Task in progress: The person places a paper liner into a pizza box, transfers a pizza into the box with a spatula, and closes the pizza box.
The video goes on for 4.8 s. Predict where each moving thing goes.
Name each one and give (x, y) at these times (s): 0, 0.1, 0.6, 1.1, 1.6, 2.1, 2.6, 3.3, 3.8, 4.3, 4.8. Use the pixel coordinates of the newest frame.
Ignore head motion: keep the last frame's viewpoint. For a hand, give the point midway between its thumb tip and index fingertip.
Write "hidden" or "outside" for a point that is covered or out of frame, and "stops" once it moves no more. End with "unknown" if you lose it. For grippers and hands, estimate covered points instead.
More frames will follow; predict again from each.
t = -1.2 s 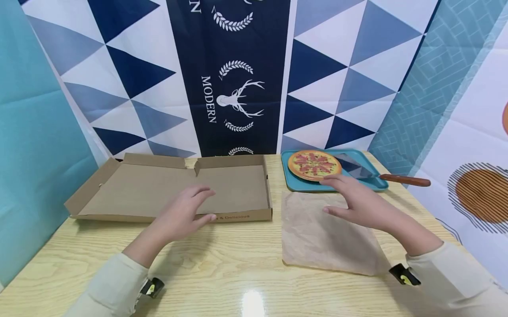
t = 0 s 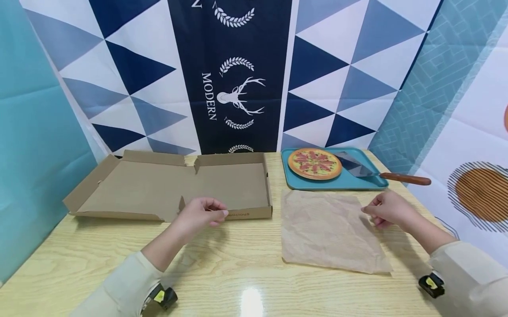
beige paper liner: (329, 230) (329, 230) (328, 230) (328, 226) (336, 214) (340, 194) (325, 179) (293, 176) (279, 173) (263, 175) (256, 171)
left hand: (235, 212) (235, 213) (237, 213) (245, 216) (261, 213) (276, 200) (281, 182) (261, 171) (247, 172) (230, 173) (213, 183)
right hand: (374, 213) (376, 216) (373, 221) (370, 213) (381, 194) (389, 177) unknown

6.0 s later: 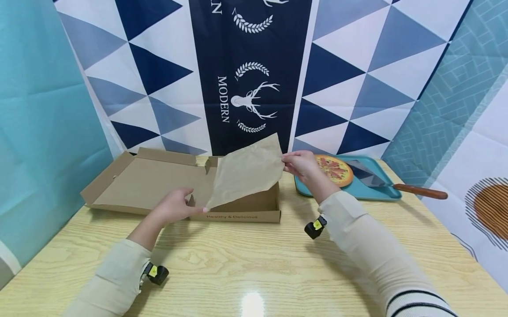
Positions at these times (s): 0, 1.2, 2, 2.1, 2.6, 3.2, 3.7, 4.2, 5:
beige paper liner: (248, 173) (237, 183) (236, 186) stops
right hand: (289, 158) (274, 169) (282, 171) (283, 171) (276, 174) (255, 176) (253, 191) (257, 189) (254, 196)

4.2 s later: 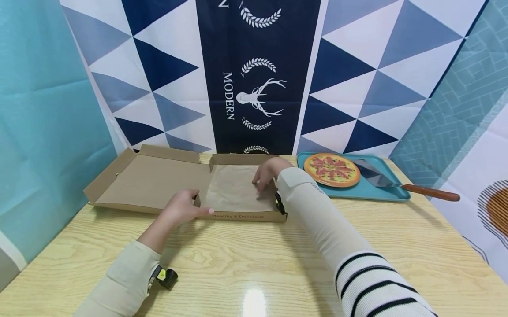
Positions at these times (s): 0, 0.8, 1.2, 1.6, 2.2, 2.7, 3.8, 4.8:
right hand: (263, 188) (259, 196) (260, 194) (260, 195) (263, 186) (268, 183) (294, 193) (333, 186)

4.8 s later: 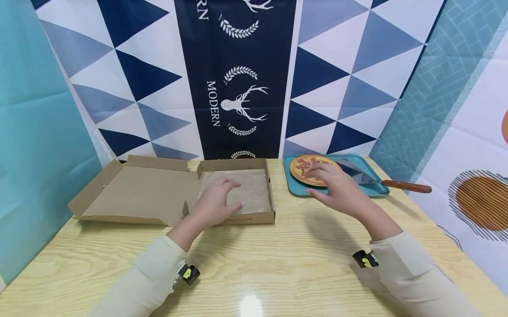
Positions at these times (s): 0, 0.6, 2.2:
left hand: (250, 194) (282, 192) (309, 189)
right hand: (315, 184) (334, 183) (395, 182)

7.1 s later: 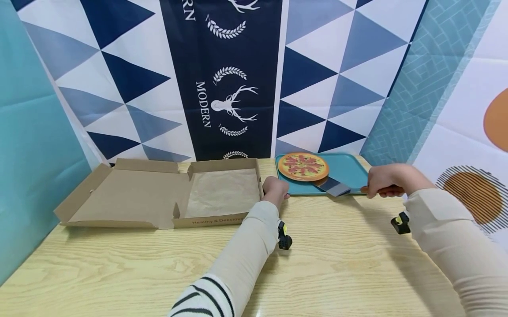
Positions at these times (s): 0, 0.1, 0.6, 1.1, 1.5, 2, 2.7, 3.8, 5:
round pizza: (303, 166) (303, 166) (302, 166) (302, 165) (301, 165) (300, 166) (301, 166) (307, 168) (313, 162)
metal spatula with wooden handle: (355, 190) (352, 190) (345, 187) (338, 186) (332, 185) (326, 182) (324, 182) (332, 184) (348, 176)
right hand: (380, 196) (378, 196) (368, 193) (358, 191) (350, 190) (343, 189) (340, 189) (350, 191) (367, 186)

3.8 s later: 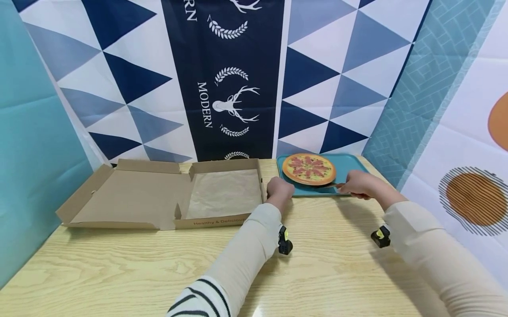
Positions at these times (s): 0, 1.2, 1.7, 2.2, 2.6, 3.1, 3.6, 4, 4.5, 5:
round pizza: (309, 169) (315, 162) (309, 158) (301, 154) (291, 154) (275, 158) (260, 165) (251, 170) (240, 181) (233, 186)
metal spatula with wooden handle: (334, 185) (351, 177) (347, 173) (339, 169) (328, 170) (312, 174) (297, 179) (288, 182) (278, 191) (269, 195)
right hand: (353, 192) (370, 187) (366, 182) (361, 177) (351, 177) (335, 183) (320, 187) (309, 191) (296, 200) (288, 204)

